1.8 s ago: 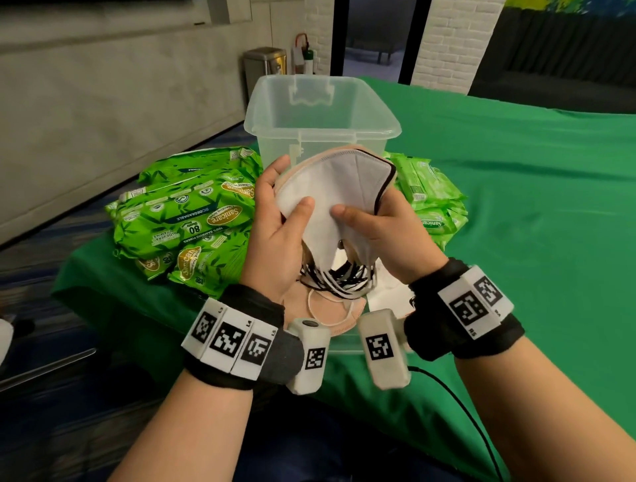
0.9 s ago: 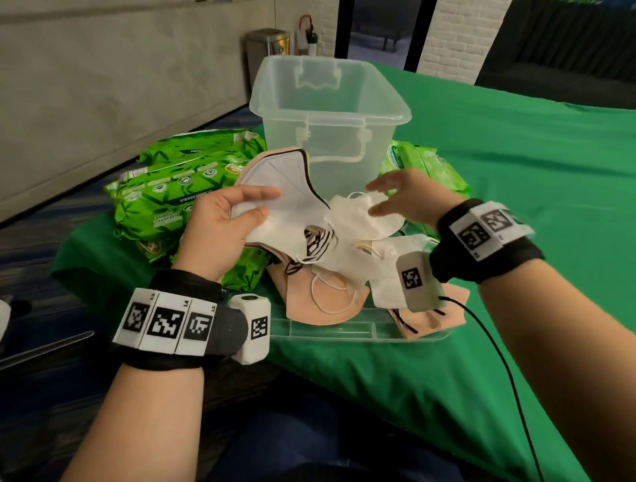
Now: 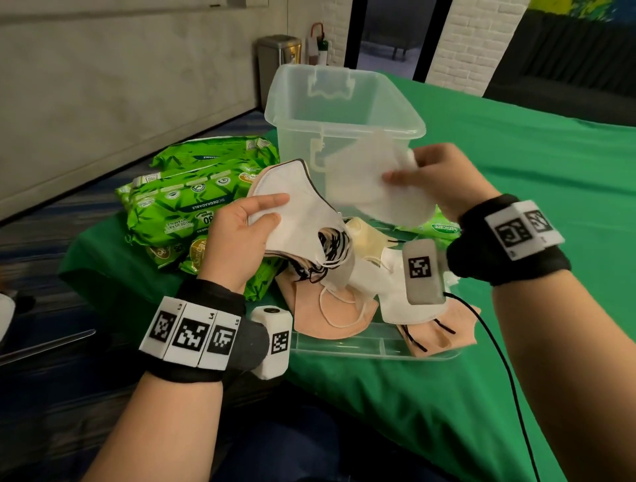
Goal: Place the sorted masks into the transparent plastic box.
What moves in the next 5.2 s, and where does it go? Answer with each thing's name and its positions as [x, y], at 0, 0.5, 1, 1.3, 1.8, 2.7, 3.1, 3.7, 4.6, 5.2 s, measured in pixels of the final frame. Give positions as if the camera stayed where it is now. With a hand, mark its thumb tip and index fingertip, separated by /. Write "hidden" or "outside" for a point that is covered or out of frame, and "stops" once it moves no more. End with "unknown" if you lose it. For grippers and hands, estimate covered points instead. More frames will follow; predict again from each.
stack of white, pink and black masks: [296, 214] [335, 256] [331, 229] [344, 255] [343, 256] [335, 240] [333, 247] [357, 273] [351, 218] [348, 220]
white face mask: [376, 179] [345, 201] [426, 157] [359, 200] [354, 206] [334, 207] [384, 173] [366, 256] hidden hidden
left hand: [277, 214]/[290, 193] [313, 191]/[327, 193] [310, 194]/[329, 196] [316, 202]/[336, 203] [305, 193]/[334, 196] [312, 204]/[323, 198] [283, 184]/[336, 212] [369, 227]/[371, 236] [327, 200]/[338, 184] [339, 215]/[336, 195]
right hand: [382, 176]/[385, 173] [358, 233]/[357, 204] [452, 165]/[455, 127] [366, 209]/[382, 142] [362, 213]/[364, 158] [367, 250]/[357, 207] [431, 159]/[430, 155] [366, 222]/[383, 186] [387, 251]/[380, 223] [389, 270]/[384, 215]

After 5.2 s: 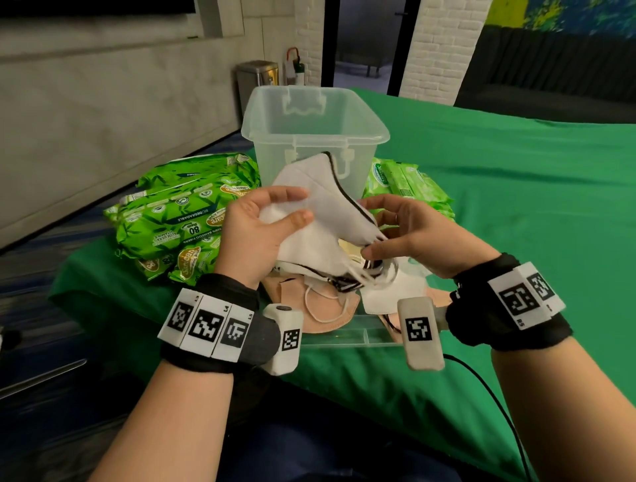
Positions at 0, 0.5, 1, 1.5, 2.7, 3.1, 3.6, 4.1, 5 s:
stack of white, pink and black masks: [320, 217] [344, 205] [358, 132] hidden hidden hidden hidden [307, 165] hidden
pink mask with white ear loops: [318, 306] [318, 306] [318, 306] [318, 306] [318, 306] [318, 306] [318, 306] [318, 306] [324, 318]
left hand: [312, 214]/[306, 194] [322, 204]/[332, 181] [318, 167]/[328, 150] unknown
right hand: [361, 259]/[352, 210] [353, 201]/[360, 169] [377, 154]/[372, 95] unknown

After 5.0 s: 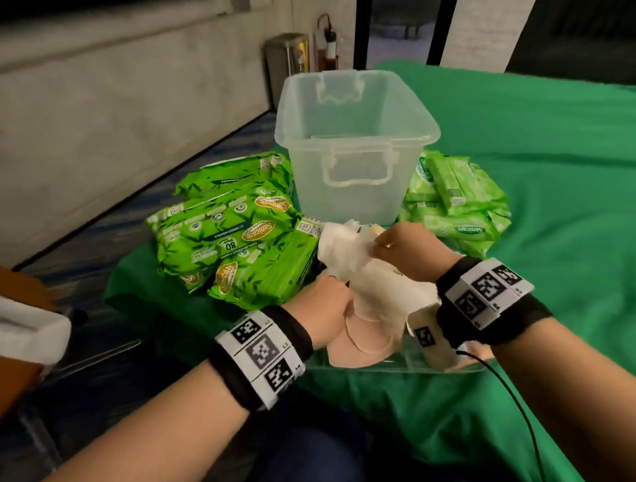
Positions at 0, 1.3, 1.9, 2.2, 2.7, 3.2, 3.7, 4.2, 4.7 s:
pink mask with black ear loops: hidden [397, 260] [380, 259] [389, 255] [381, 284] [382, 255] [343, 257] [374, 302] [365, 260]
left hand: [338, 306]/[356, 305] [365, 230]/[365, 215] [348, 253]/[351, 237] [350, 267]/[356, 254] [359, 245]/[369, 247] [353, 239]/[361, 238] [329, 226]/[338, 241] [366, 241]/[359, 197] [349, 256]/[342, 220]
right hand: [366, 246]/[379, 260] [390, 245]/[411, 255] [386, 235]/[393, 246] [405, 225]/[411, 237] [378, 256]/[389, 258] [386, 235]/[391, 236] [355, 290]/[361, 285] [355, 274]/[361, 216] [374, 233]/[378, 227]

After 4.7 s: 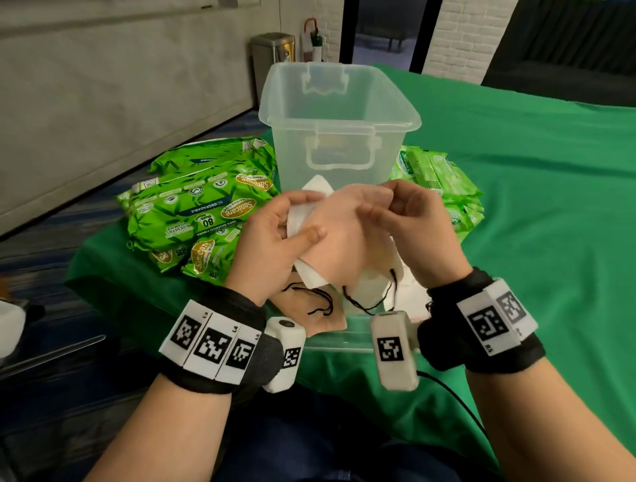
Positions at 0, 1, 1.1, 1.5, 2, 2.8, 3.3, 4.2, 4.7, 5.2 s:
pink mask with black ear loops: [346, 237] [316, 256] [310, 250] [259, 241] [250, 242] [255, 249] [281, 264] [294, 216] [302, 190] [301, 190]
pink mask with black ear loops: [313, 308] [313, 308] [313, 308] [313, 308] [302, 308] [318, 235] [313, 204] [335, 230] [331, 244] [344, 238]
white face mask: hidden hidden hidden [318, 228] [318, 228] [314, 211] [272, 178] [287, 247] [275, 227] [293, 235]
left hand: [330, 232]/[324, 194] [319, 234]/[325, 198] [297, 233]/[312, 223] [249, 236]/[251, 214] [244, 237]/[245, 213] [246, 238]/[251, 216] [257, 192]/[292, 197] [297, 224]/[292, 198] [309, 223]/[301, 204] [292, 236]/[287, 189]
right hand: [356, 211]/[360, 204] [321, 250]/[330, 180] [325, 261]/[329, 182] [321, 268]/[321, 248] [298, 290]/[311, 288] [333, 225]/[331, 217] [326, 208]/[345, 190] [342, 222]/[332, 206] [334, 241]/[330, 202] [357, 200]/[350, 189]

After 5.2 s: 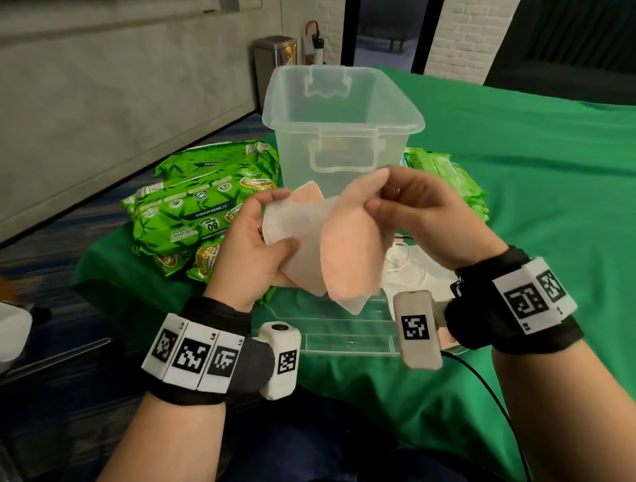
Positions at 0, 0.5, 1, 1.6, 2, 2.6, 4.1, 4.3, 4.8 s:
pink mask with black ear loops: [306, 193] [301, 208] [295, 225] hidden hidden hidden hidden hidden hidden
pink mask with black ear loops: [353, 244] [337, 271] [337, 230] [318, 232] [316, 246] [324, 251] hidden hidden hidden
white face mask: [415, 273] [415, 273] [415, 273] [415, 273] [415, 273] [416, 290] [397, 205] [412, 181] [360, 213]
white face mask: hidden hidden hidden hidden hidden hidden [312, 226] [308, 235] [328, 271]
left hand: [297, 240]/[292, 193] [321, 253]/[322, 236] [288, 203]/[305, 196] [310, 230]/[289, 164] [293, 232]/[309, 214] [311, 238]/[320, 219] [291, 218]/[301, 207] [295, 222]/[272, 189] [322, 240]/[330, 228]
right hand: [363, 203]/[355, 192] [322, 241]/[318, 216] [345, 206]/[349, 201] [321, 220]/[330, 181] [369, 248]/[361, 220] [414, 295]/[414, 253] [395, 195]/[402, 201] [413, 175]/[422, 177] [358, 205]/[352, 200]

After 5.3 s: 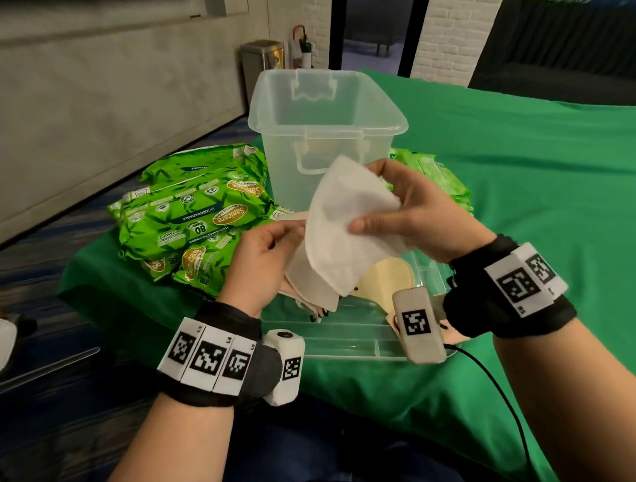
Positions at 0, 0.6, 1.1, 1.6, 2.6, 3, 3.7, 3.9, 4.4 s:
white face mask: [346, 224] [326, 259] [323, 265] [355, 184] [304, 232] [285, 220] [262, 214] [267, 222] [281, 233]
black face mask: [333, 276] [333, 276] [333, 276] [333, 276] [333, 276] [333, 276] [323, 268] [328, 263] [306, 173]
pale yellow face mask: [388, 280] [388, 280] [388, 280] [388, 280] [388, 280] [388, 280] [363, 281] [364, 278] [361, 224]
left hand: [299, 228]/[315, 222] [325, 258]/[298, 194] [326, 256]/[310, 215] [288, 221]/[298, 216] [288, 224]/[287, 188] [268, 226]/[267, 215] [246, 219]/[250, 207] [250, 224]/[255, 211] [279, 201]/[282, 218]
right hand: [355, 232]/[359, 189] [319, 247]/[309, 206] [316, 238]/[319, 230] [379, 168]/[386, 169] [316, 232]/[314, 217] [335, 244]/[333, 221] [349, 273]/[351, 247] [348, 253]/[352, 244] [335, 173]/[350, 180]

